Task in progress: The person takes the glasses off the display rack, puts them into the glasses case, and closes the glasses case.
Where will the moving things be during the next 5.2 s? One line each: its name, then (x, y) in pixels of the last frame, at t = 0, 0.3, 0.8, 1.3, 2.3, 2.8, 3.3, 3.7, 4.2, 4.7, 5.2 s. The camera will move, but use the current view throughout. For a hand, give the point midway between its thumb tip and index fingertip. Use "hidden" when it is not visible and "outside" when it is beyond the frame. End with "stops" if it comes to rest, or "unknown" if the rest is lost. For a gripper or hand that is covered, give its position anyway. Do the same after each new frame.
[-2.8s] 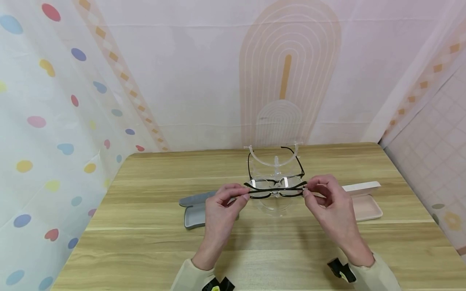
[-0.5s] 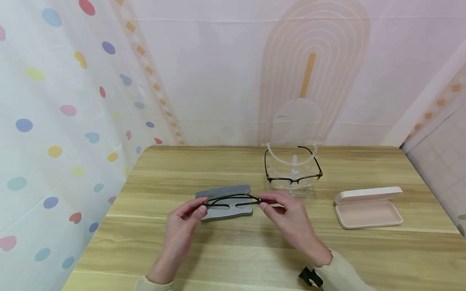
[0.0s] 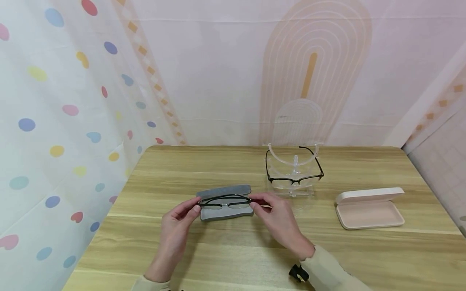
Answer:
left hand: (190, 202) (190, 203) (192, 205) (194, 207) (194, 204) (193, 203) (191, 205) (183, 200) (189, 188) (193, 188) (193, 191)
right hand: (239, 201) (238, 199) (237, 201) (237, 202) (236, 204) (239, 207) (241, 210) (240, 203) (235, 191) stops

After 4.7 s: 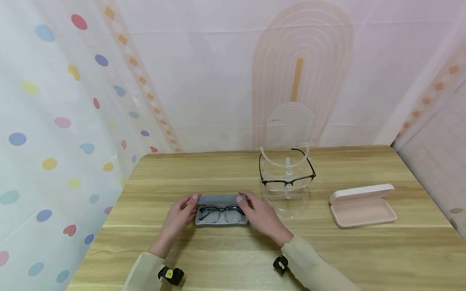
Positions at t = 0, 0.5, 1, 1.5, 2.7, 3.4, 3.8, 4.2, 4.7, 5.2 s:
left hand: (188, 194) (189, 197) (189, 202) (190, 206) (191, 214) (187, 202) (193, 201) (206, 201) (220, 200) (234, 193)
right hand: (227, 194) (227, 197) (228, 203) (228, 206) (229, 214) (226, 207) (235, 204) (248, 206) (271, 199) (294, 185)

